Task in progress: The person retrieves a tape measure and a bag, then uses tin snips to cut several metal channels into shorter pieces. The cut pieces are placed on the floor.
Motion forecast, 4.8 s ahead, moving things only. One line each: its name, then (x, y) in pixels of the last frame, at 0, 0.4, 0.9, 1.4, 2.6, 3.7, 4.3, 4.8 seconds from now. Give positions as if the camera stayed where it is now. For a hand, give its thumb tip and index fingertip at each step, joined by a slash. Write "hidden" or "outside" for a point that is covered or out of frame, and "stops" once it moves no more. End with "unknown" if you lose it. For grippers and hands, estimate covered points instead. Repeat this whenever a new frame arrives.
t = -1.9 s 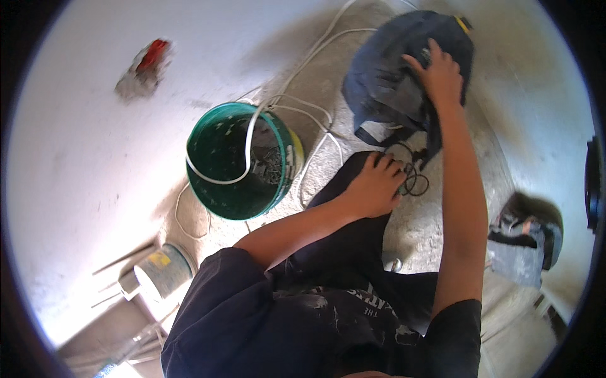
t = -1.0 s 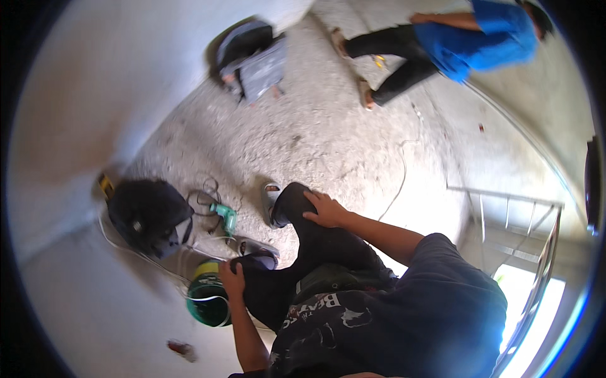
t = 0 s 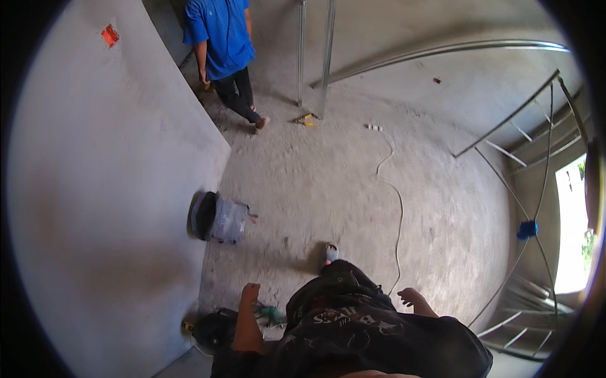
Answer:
yellow-handled tin snips: (306, 120) (306, 120) (306, 120) (306, 120) (336, 92) (317, 54) (332, 23) (340, 29)
silver metal channel: (300, 55) (300, 55) (300, 55) (300, 55) (300, 55) (314, 53) (316, 51) (303, 60)
left hand: (262, 284)/(258, 285) (263, 251)/(258, 250) (257, 120)/(254, 125) (286, 112)/(278, 109) (308, 44)/(302, 43) (304, 30)/(301, 28) (309, 33)/(304, 31) (301, 32)/(298, 29)
right hand: (398, 293)/(400, 298) (370, 180)/(373, 182) (338, 138)/(345, 145) (321, 114)/(322, 111) (344, 93)/(347, 95) (300, 50)/(308, 62) (326, 20)/(329, 36) (334, 31)/(337, 39)

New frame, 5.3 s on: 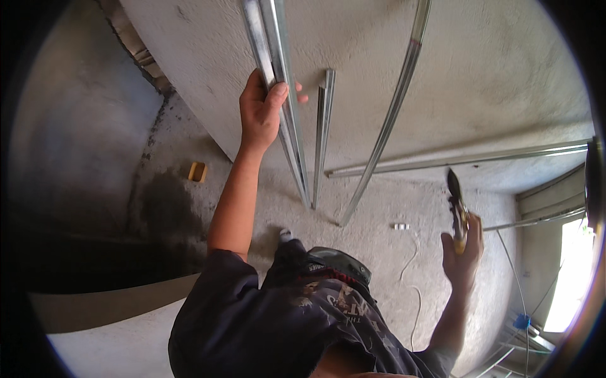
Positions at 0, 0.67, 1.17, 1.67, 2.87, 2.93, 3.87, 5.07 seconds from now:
yellow-handled tin snips: (458, 213) (301, 34) (234, 35) (234, 56) (200, 67) (205, 66) outside hidden
silver metal channel: (287, 99) (285, 76) (265, 79) (267, 89) (275, 91) (275, 91) (316, 150) (445, 275)
silver metal channel: (272, 94) (262, 77) (245, 80) (249, 90) (253, 89) (253, 89) (301, 135) (427, 260)
left hand: (286, 85)/(285, 83) (201, 60)/(211, 55) (149, 72)/(170, 68) (146, 92)/(167, 87) (150, 97)/(167, 93) (151, 97)/(167, 93) (211, 152)/(246, 149) (504, 303)/(497, 302)
right hand: (446, 233)/(461, 213) (375, 77)/(380, 41) (302, 63)/(322, 33) (296, 77)/(314, 55) (277, 83)/(284, 53) (284, 84)/(291, 59) unknown

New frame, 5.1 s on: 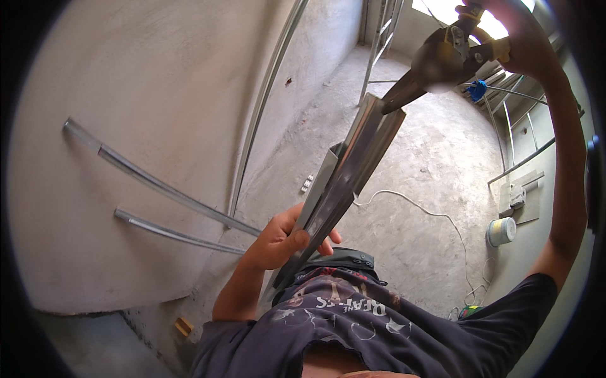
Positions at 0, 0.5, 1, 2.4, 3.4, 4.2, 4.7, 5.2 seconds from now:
yellow-handled tin snips: (443, 59) (425, 6) (439, 24) outside outside (400, 33) (399, 49) (393, 48)
silver metal channel: (341, 194) (359, 88) (378, 49) (392, 22) (382, 11) (349, 26) (332, 52) (322, 57)
silver metal channel: (311, 208) (344, 73) (375, 36) (390, 5) outside (354, 15) (332, 41) (314, 43)
left hand: (307, 237)/(330, 219) (346, 86)/(339, 93) (374, 42)/(368, 44) (394, 6)/(395, 10) outside/(394, 2) (355, 8)/(350, 12) (331, 37)/(326, 40) (315, 40)/(313, 43)
right hand: (466, 21)/(475, 8) outside (464, 23)/(459, 12) outside outside (410, 36)/(408, 32) (407, 49)/(406, 46) (401, 48)/(399, 44)

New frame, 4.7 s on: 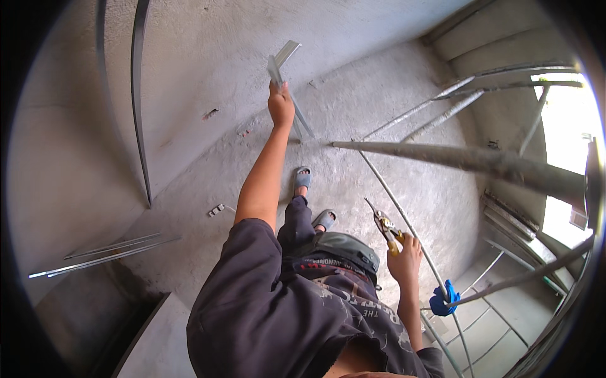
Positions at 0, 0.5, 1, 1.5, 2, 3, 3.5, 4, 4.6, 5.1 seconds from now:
yellow-handled tin snips: (385, 227) (379, 213) (373, 207) (395, 220) (410, 298) (246, 351) (215, 346) (214, 335) (246, 346) (299, 351)
silver metal channel: (292, 96) (274, 91) stops
silver metal channel: (284, 93) (257, 71) (255, 90) (262, 129) (271, 346) (199, 350) (175, 347) (175, 347) (201, 364) (236, 371)
left hand: (285, 84)/(276, 80) (261, 66)/(259, 66) (252, 82)/(257, 84) (268, 146)/(272, 142) (270, 367)/(275, 332) (204, 361)/(214, 352) (180, 358)/(191, 349) (177, 357)/(190, 352) (199, 377)/(216, 364) outside/(251, 368)
right hand: (392, 247)/(404, 235) (385, 237)/(397, 220) (379, 230)/(389, 211) (388, 246)/(393, 240) (397, 318)/(409, 299) (274, 363)/(270, 357) (243, 361)/(237, 355) (244, 351)/(249, 347) (277, 359)/(281, 348) (328, 361)/(342, 348)

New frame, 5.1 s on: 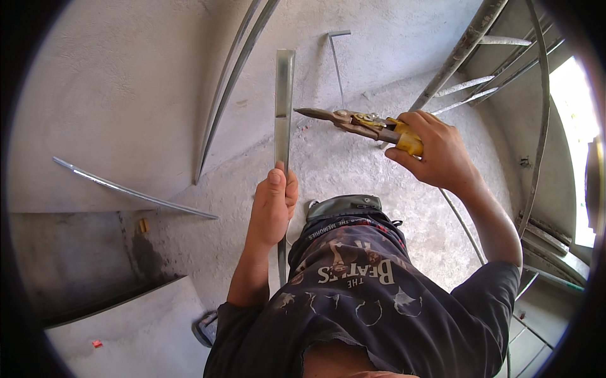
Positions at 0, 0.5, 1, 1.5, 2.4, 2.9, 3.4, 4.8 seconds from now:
yellow-handled tin snips: (362, 124) (387, 130) (401, 133) (451, 100) (405, 112) (410, 176) (413, 207) (401, 228)
silver metal channel: (282, 151) (307, 154) (311, 166) (333, 193) (303, 131) (314, 110) (324, 102) (328, 73)
left hand: (268, 170)/(290, 195) (306, 168)/(313, 201) (318, 179)/(319, 210) (335, 220)/(319, 233) (325, 128)/(312, 142) (314, 103)/(311, 102) (318, 75)/(316, 77) (326, 54)/(321, 55)
right hand: (391, 153)/(402, 124) (411, 157)/(424, 135) (426, 153)/(435, 130) (479, 96)/(483, 58) (425, 137)/(443, 111) (415, 194)/(428, 182) (407, 222)/(423, 222) (394, 239)/(407, 247)

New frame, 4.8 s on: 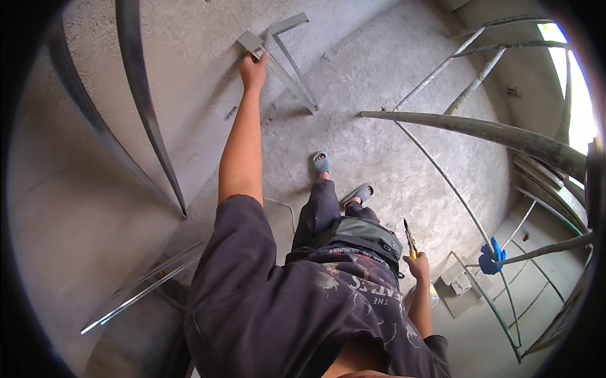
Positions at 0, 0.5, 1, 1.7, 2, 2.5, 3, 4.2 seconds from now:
yellow-handled tin snips: (410, 240) hidden hidden hidden hidden (222, 262) (247, 305) hidden
silver metal channel: (277, 72) (293, 82) stops
silver metal channel: hidden hidden (163, 248) (163, 248) (163, 248) (163, 248) (154, 247) (173, 266)
left hand: (267, 55)/(259, 56) (384, 253)/(392, 223) outside outside outside (137, 312)/(135, 311) (124, 279)/(121, 277) (148, 285)/(144, 284)
right hand: (405, 257)/(418, 256) (412, 225)/(423, 222) (377, 197)/(387, 182) (296, 252)/(303, 237) (284, 251)/(292, 238) (231, 271)/(240, 268) (249, 312)/(257, 314) (266, 325)/(272, 327)

